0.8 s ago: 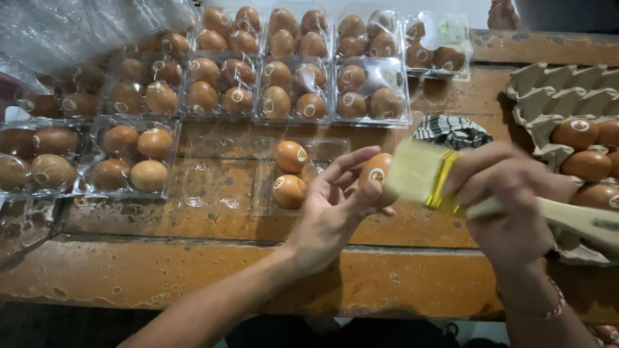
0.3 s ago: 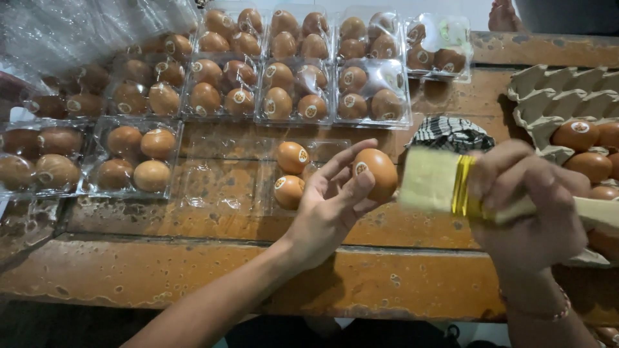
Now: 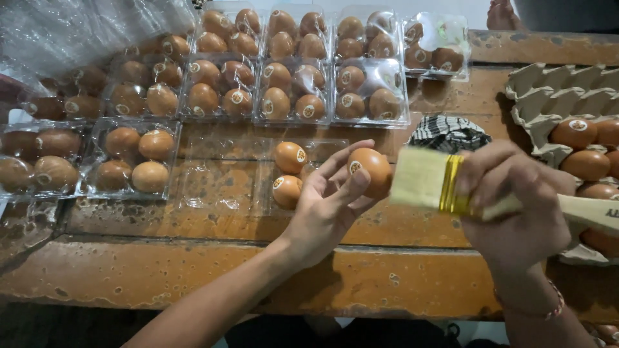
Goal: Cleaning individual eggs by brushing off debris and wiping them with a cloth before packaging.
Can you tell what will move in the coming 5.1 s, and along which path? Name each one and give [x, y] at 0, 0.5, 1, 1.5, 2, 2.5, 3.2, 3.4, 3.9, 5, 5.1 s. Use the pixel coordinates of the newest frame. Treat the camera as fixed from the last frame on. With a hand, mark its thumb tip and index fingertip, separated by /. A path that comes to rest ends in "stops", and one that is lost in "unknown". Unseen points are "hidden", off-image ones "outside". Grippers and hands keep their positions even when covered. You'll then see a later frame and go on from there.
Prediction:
brown egg with sticker: [369, 172] [368, 159] [372, 169] [373, 171] [373, 173] [374, 172] [373, 169] [380, 178] stops
wooden-handled paintbrush: [493, 193] [481, 178] [481, 194] [473, 198] [490, 181] [494, 180] [473, 193] [499, 188] [500, 195] [507, 200] [494, 186]
left hand: [359, 178]/[372, 145] [357, 171]/[362, 129] [364, 177]/[369, 141] [371, 183]/[369, 148] [372, 185]/[360, 158] [370, 185]/[360, 154] [369, 191]/[364, 153] [376, 194]/[385, 153] [372, 188]/[388, 154] [375, 195]/[374, 164] [372, 190]/[372, 159]
right hand: [522, 178]/[481, 209] [507, 152]/[461, 180] [505, 172]/[470, 203] [492, 186]/[465, 215] [509, 173]/[467, 210] [518, 164]/[473, 192] [487, 178]/[452, 205] [529, 179]/[480, 204] [518, 174]/[486, 206] [520, 180]/[501, 213] [510, 179]/[484, 215]

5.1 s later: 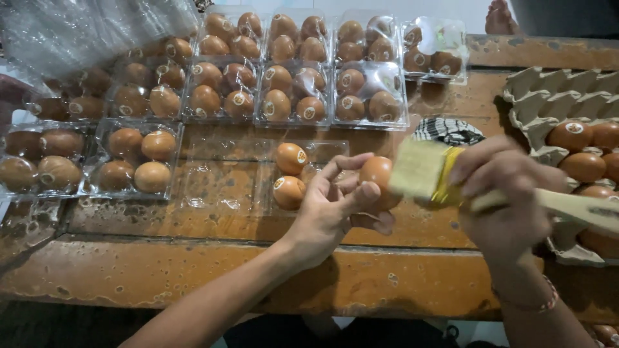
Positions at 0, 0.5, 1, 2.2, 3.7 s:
brown egg with sticker: [380, 181] [370, 173] [370, 173] [377, 177] [376, 170]
wooden-handled paintbrush: [488, 185] [493, 183] [490, 219] [453, 228] [491, 182]
left hand: [369, 188]/[370, 159] [365, 182]/[368, 143] [362, 180]/[362, 147] [359, 174]/[379, 148] [367, 182]/[373, 142]
right hand: [504, 177]/[479, 213] [512, 173]/[477, 202] [500, 202]/[475, 236] [443, 210]/[427, 243] [511, 161]/[474, 186]

